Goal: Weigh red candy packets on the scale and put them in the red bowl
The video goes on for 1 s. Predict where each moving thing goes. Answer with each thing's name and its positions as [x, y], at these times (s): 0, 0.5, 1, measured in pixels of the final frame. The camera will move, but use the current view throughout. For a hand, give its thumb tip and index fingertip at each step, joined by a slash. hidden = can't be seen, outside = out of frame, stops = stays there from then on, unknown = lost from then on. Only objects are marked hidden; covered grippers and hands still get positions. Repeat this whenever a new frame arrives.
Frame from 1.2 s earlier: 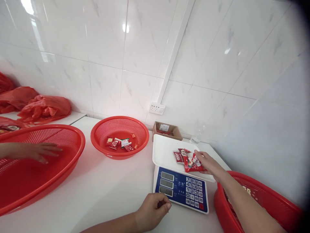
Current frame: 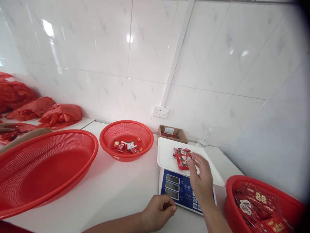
left hand: [176, 209]/[176, 213] [173, 200]/[170, 209] [158, 189]/[158, 184]
right hand: [192, 161]/[190, 154] [171, 216]/[171, 226] [173, 218]/[172, 225]

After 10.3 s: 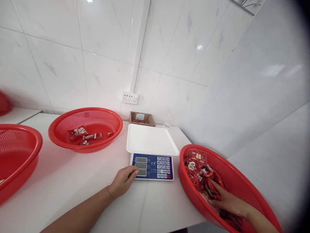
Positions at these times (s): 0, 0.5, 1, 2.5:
bunch of dark red candy packets: [211, 190] [219, 183] [228, 173] hidden

